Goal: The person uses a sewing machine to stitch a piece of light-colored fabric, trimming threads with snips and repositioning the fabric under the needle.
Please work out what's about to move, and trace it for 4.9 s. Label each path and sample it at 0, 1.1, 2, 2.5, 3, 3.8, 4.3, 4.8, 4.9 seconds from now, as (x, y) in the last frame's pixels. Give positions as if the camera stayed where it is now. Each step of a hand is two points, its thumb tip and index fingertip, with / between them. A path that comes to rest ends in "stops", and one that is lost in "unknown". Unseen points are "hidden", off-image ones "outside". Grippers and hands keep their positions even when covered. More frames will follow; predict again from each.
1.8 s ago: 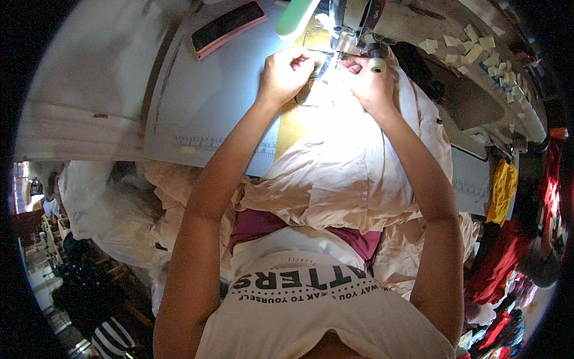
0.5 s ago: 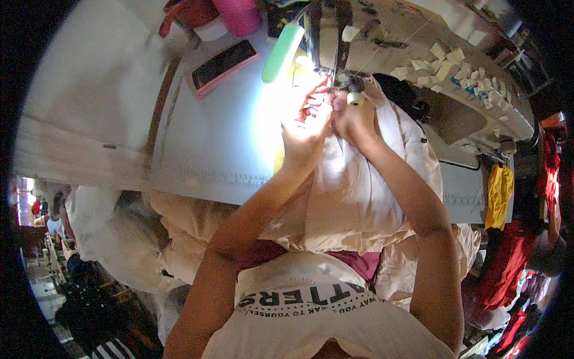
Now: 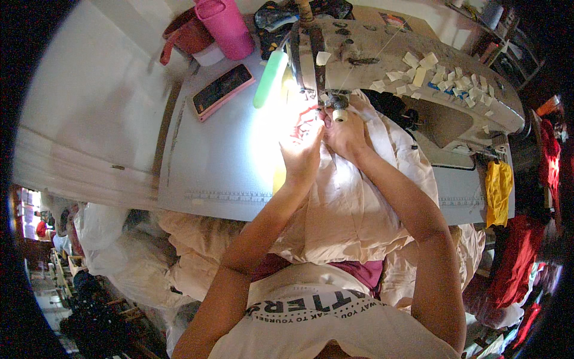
light peach fabric garment: (359, 199) (359, 199) (359, 199) (359, 199) (359, 199) (343, 195) (345, 193) (350, 192) (340, 191)
left hand: (322, 123)/(314, 105) (319, 109)/(318, 106) (315, 108)/(315, 112) (308, 109)/(312, 119) (309, 104)/(311, 117) (293, 112)/(287, 110) (312, 145)/(312, 127) (317, 162)/(320, 129) (315, 163)/(317, 130)
right hand: (315, 125)/(325, 122) (323, 119)/(327, 120) (323, 118)/(326, 117) (320, 120)/(325, 117) (326, 125)/(331, 124) (338, 116)/(339, 120) (333, 167)/(340, 170) (356, 93)/(351, 95) (353, 88)/(349, 89)

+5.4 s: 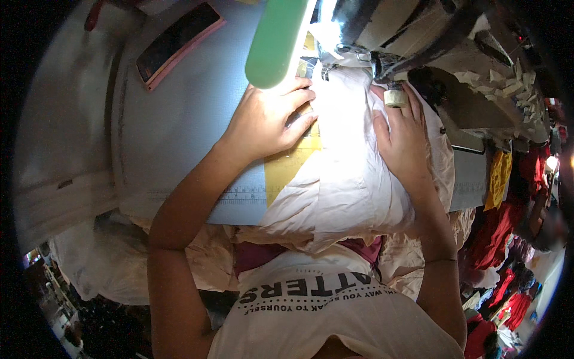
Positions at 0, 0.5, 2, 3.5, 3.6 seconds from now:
left hand: (312, 116)/(313, 95) (322, 126)/(322, 102) (322, 137)/(324, 96) (325, 130)/(325, 96) (324, 131)/(325, 95)
right hand: (388, 108)/(386, 86) (402, 73)/(388, 58) (348, 119)/(343, 93) (354, 113)/(338, 79) (347, 118)/(336, 79)

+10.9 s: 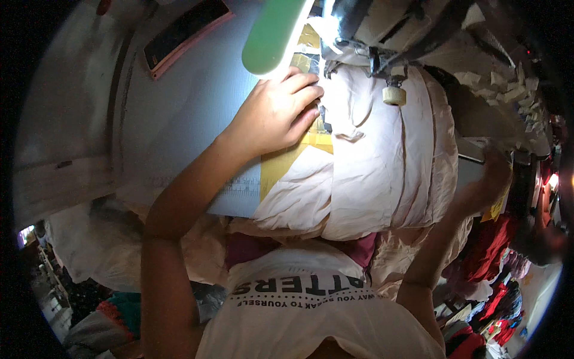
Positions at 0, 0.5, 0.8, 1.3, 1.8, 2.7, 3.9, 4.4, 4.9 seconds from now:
light peach fabric garment: (361, 166) (355, 169) (355, 176) (356, 174) (356, 178) (354, 179) (349, 179) (344, 184) (343, 188)
left hand: (318, 114)/(322, 92) (315, 119)/(324, 114) (315, 123)/(324, 115) (322, 120)/(328, 113) (318, 115)/(328, 101) (304, 111)/(321, 86) (311, 97)/(321, 80) (303, 103)/(320, 91) (305, 104)/(321, 90)

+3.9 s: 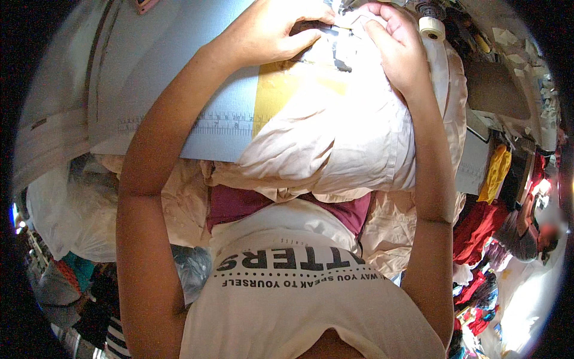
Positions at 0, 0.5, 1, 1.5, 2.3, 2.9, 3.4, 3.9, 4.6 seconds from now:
light peach fabric garment: (354, 127) (350, 131) stops
left hand: (320, 32)/(334, 16) (309, 40)/(329, 28) (311, 41)/(331, 28) (312, 40)/(332, 24) (308, 38)/(330, 24) (312, 37)/(330, 24) (316, 41)/(334, 23) (315, 38)/(334, 19) (318, 34)/(336, 16)
right hand: (364, 20)/(357, 11) (342, 68)/(340, 48) (339, 71)/(339, 51) (336, 65)/(336, 46) (335, 63)/(337, 48) (331, 62)/(337, 50) (329, 59)/(334, 43) (331, 60)/(333, 42) (335, 58)/(332, 38)

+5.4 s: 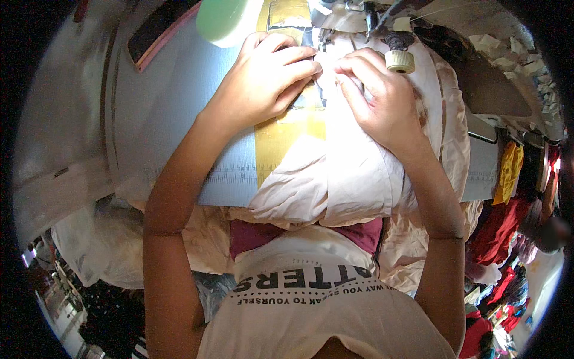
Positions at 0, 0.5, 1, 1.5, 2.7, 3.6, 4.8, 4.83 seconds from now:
left hand: (304, 82)/(316, 67) (301, 84)/(316, 68) (301, 83)/(317, 66) (303, 94)/(315, 65) (307, 92)/(317, 64) stops
right hand: (342, 83)/(342, 74) (341, 95)/(332, 81) (344, 96)/(332, 80) (335, 97)/(330, 83) stops

